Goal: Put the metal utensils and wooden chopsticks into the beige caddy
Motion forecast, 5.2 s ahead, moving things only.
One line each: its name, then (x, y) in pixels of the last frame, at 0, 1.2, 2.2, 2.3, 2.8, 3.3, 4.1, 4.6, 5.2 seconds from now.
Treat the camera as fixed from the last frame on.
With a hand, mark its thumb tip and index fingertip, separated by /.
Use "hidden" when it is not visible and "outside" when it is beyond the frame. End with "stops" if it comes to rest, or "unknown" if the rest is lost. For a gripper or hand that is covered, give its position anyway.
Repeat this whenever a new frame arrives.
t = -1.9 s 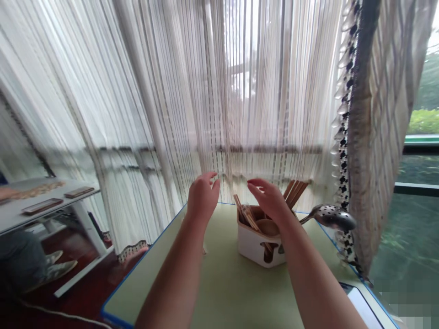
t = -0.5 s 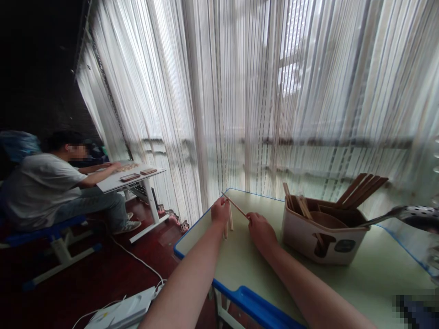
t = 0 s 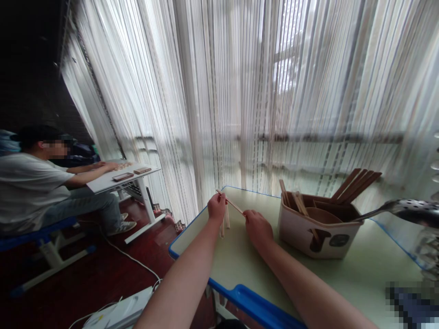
light wooden chopstick: (235, 206) (251, 218) (290, 172) (290, 171) (289, 181) (294, 181) (284, 185) (294, 194) hidden
left hand: (224, 194)/(226, 199) (236, 190)/(237, 188) (287, 149)/(283, 151) (283, 147)/(279, 150) (286, 154)/(281, 157) (294, 160)/(286, 159) (283, 165)/(281, 167) (290, 178)/(287, 177) (287, 174)/(280, 184)
right hand: (250, 218)/(244, 215) (255, 222)/(251, 222) (294, 179)/(288, 180) (295, 181)/(289, 182) (294, 187)/(287, 184) (296, 186)/(290, 185) (287, 186)/(280, 185) (296, 187)/(288, 185) (319, 169)/(309, 165)

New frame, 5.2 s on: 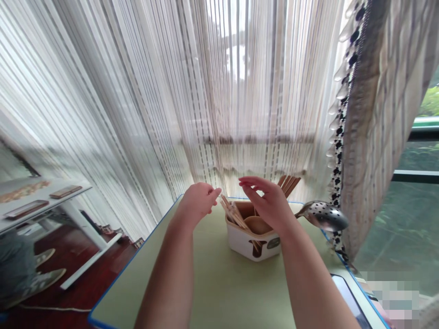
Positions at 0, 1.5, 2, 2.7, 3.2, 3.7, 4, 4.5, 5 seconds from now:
light wooden chopstick: (178, 224) (178, 224) (178, 224) (178, 224) (178, 224) (178, 224) (178, 224) (194, 233) (201, 225)
left hand: (222, 191)/(218, 201) (227, 190)/(229, 194) (229, 194)/(229, 193) (219, 198)/(216, 191) (184, 193)/(184, 189) (161, 224)/(155, 223) (165, 227)/(161, 225) (168, 229)/(168, 226) (169, 225)/(169, 220)
right hand: (246, 187)/(238, 181) (240, 197)/(231, 193) (237, 197)/(232, 196) (236, 200)/(232, 194) (224, 203)/(210, 195) (181, 263)/(171, 260) (178, 265)/(171, 252) (195, 261)/(196, 262) (208, 252)/(205, 249)

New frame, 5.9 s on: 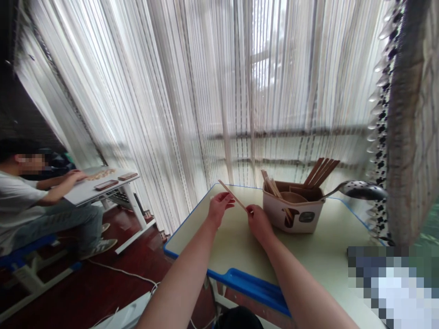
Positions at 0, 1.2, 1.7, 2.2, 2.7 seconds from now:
light wooden chopstick: (235, 197) (259, 178) (258, 173) (263, 176) (268, 183)
left hand: (231, 196)/(231, 195) (255, 151)/(253, 148) (254, 147)/(249, 144) (261, 150)/(257, 147) (268, 157)/(265, 155)
right hand: (250, 213)/(245, 211) (286, 148)/(278, 150) (259, 163)/(257, 164) (266, 168)/(263, 169) (268, 164)/(265, 167)

